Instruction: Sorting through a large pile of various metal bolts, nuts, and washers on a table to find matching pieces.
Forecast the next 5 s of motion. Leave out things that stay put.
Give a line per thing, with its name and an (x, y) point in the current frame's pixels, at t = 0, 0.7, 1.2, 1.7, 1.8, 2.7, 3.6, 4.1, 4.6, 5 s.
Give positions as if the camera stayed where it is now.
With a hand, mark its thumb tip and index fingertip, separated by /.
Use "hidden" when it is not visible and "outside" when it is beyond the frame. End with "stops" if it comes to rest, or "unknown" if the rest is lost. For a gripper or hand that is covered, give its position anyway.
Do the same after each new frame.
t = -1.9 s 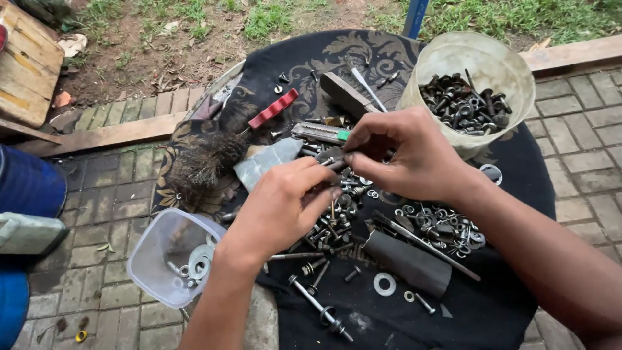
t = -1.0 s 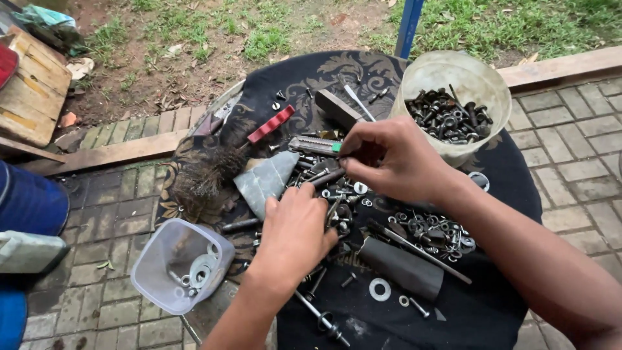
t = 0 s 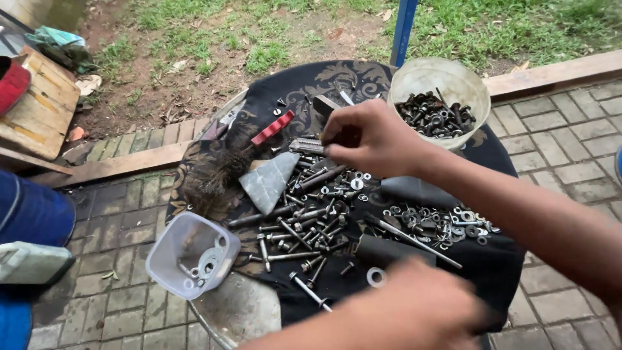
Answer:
silver hex-head bolt: hidden hidden hidden hidden hidden hidden hidden hidden (306, 165) (321, 173)
left hand: (469, 339)/(458, 328) (318, 147)/(314, 146) (323, 200)/(323, 188) (323, 198)/(321, 187) (322, 198)/(321, 188) (315, 190)/(316, 187) (331, 218)/(322, 207) (330, 203)/(322, 196) (313, 172)/(318, 161) (323, 182)/(332, 166)
right hand: (326, 151)/(325, 150) (315, 156)/(318, 155) (331, 154)/(335, 148) (330, 163)/(333, 155) (330, 164)/(333, 156) (335, 160)/(338, 153) (335, 161)/(336, 154) (336, 161)/(337, 155) (333, 157)/(329, 154) (333, 162)/(326, 160)

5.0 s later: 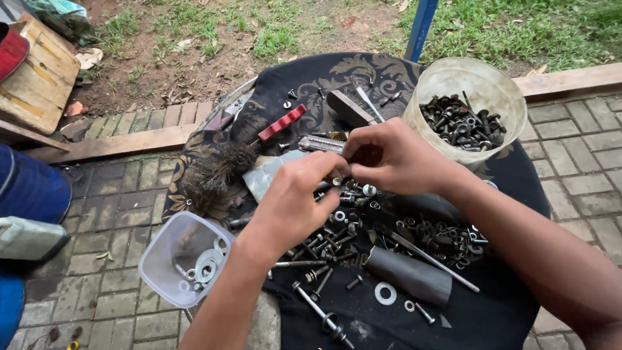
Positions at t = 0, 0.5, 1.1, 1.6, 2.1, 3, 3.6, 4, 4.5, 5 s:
silver hex-head bolt: (335, 181) (331, 173) (344, 176) (335, 172) (337, 168) stops
left hand: (336, 191)/(348, 175) (330, 179)/(347, 165) (335, 184)/(344, 171) (329, 179)/(338, 162) (329, 178)/(332, 168) (330, 177)/(332, 171) (329, 177)/(333, 170) (329, 174)/(333, 167) stops

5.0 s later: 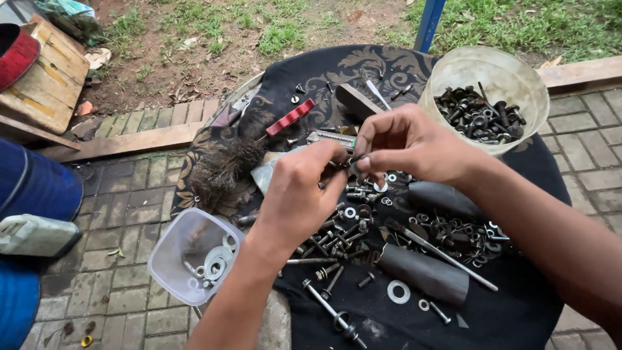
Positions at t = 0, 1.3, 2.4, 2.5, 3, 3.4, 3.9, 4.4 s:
left hand: (344, 168)/(349, 160) (346, 171)/(348, 169) (348, 171)/(350, 169) (349, 171)/(351, 168) (350, 173)/(347, 173) stops

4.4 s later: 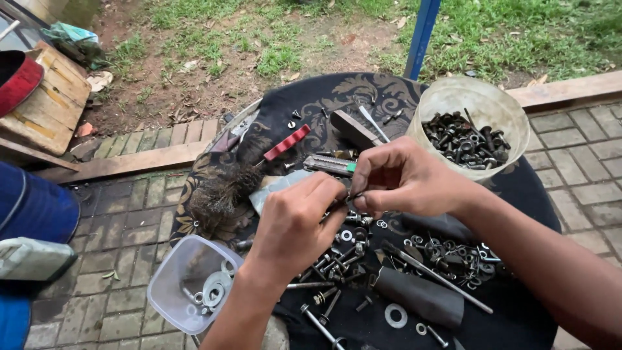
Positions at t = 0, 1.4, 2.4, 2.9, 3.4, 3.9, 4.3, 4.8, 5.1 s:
left hand: (348, 203)/(344, 202) (351, 201)/(347, 207) (354, 203)/(339, 210) (349, 205)/(337, 210) (346, 202)/(334, 209) (346, 199)/(328, 215) (344, 199)/(327, 216) (346, 194)/(334, 218) (347, 198)/(333, 214)
right hand: (358, 205)/(356, 199) (371, 199)/(365, 195) (361, 199)/(369, 197) (360, 203)/(368, 202) (359, 207)/(366, 203) (361, 207)/(366, 204) (361, 204)/(365, 201) (369, 203)/(365, 201) (362, 203)/(367, 200)

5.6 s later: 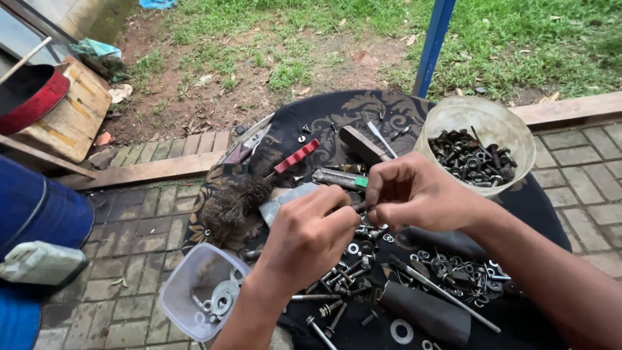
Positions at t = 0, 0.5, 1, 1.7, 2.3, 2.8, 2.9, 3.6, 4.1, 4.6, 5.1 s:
silver hex-head bolt: (363, 216) (362, 216) (361, 216) (349, 208) (349, 213) hidden hidden hidden hidden hidden hidden
left hand: (356, 211)/(340, 227) (354, 212)/(344, 225) (354, 210)/(345, 222) (341, 215)/(340, 212) (350, 214)/(358, 203) (370, 227)/(381, 217) (391, 250)/(405, 243) (465, 170)/(431, 87) (396, 208)/(385, 197) (350, 243)/(353, 233) (363, 243)/(372, 231)
right hand: (368, 218)/(375, 215) (367, 217)/(374, 215) (366, 221)/(371, 217) (366, 213)/(365, 209) (365, 210)/(374, 213) (360, 212)/(369, 217) (359, 217)/(365, 213) (357, 222)/(351, 216) (362, 211)/(347, 192) (367, 197)/(378, 188) (368, 197)/(378, 187)

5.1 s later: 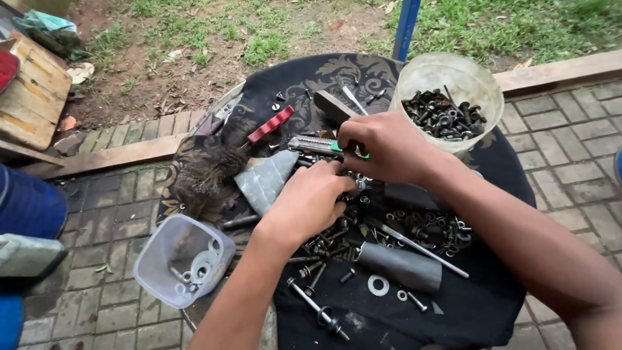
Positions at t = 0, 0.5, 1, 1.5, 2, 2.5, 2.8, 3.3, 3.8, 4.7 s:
left hand: (338, 206)/(346, 193) (345, 200)/(340, 197) (345, 207)/(347, 195) (335, 195)/(329, 189) (325, 172)/(317, 174) (326, 172)/(324, 165) (326, 176)/(320, 168) (327, 177)/(319, 172) stops
right hand: (341, 159)/(349, 148) (339, 155)/(349, 146) (343, 154)/(349, 147) (343, 149)/(344, 142) (350, 159)/(344, 159) (342, 164)/(341, 164) (338, 168)/(342, 166) (338, 169)/(342, 166) (337, 173)/(341, 170) (338, 169)/(345, 166)

